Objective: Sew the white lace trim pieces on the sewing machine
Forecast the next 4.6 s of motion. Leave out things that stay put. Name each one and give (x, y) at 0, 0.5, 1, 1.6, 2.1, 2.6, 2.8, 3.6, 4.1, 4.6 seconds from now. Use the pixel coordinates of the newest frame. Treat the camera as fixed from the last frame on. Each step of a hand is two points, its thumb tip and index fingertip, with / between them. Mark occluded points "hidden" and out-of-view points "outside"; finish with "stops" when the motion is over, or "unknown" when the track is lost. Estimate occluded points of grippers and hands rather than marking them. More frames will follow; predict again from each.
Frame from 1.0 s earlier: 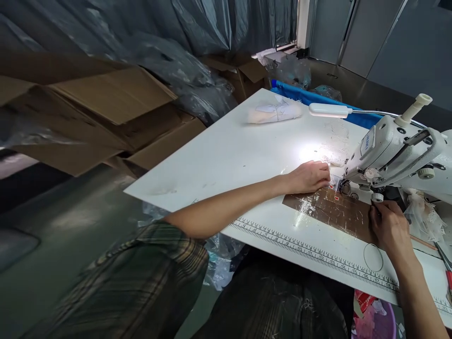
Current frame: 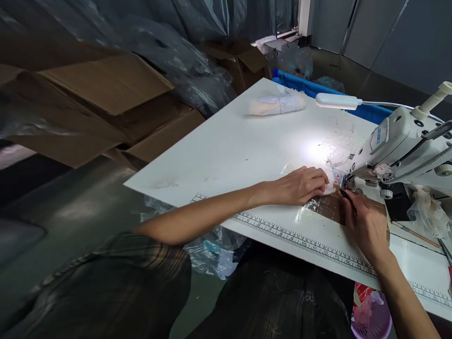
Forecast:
white lace trim piece: (328, 184) (328, 189) (322, 193) (327, 193) (273, 200) (301, 166) (307, 154) (309, 155) stops
blue-handled thread snips: (347, 197) (355, 205) (334, 193) (362, 216) (307, 191) (330, 164) (332, 158) (333, 157) (334, 156) (324, 151)
left hand: (323, 191)/(320, 195) (331, 208)/(326, 200) (327, 189)/(314, 199) (329, 192)/(329, 192) (272, 183)/(277, 181) (304, 142)/(300, 141) (313, 132)/(310, 130) (307, 133)/(298, 124) (306, 138)/(304, 140) (317, 152)/(315, 139)
right hand: (346, 199)/(344, 190) (353, 210)/(352, 196) (335, 200)/(333, 188) (350, 212)/(347, 220) (288, 192)/(287, 186) (311, 154)/(315, 161) (319, 148)/(320, 158) (322, 146)/(319, 153) (325, 151)/(322, 150) (330, 142)/(315, 159)

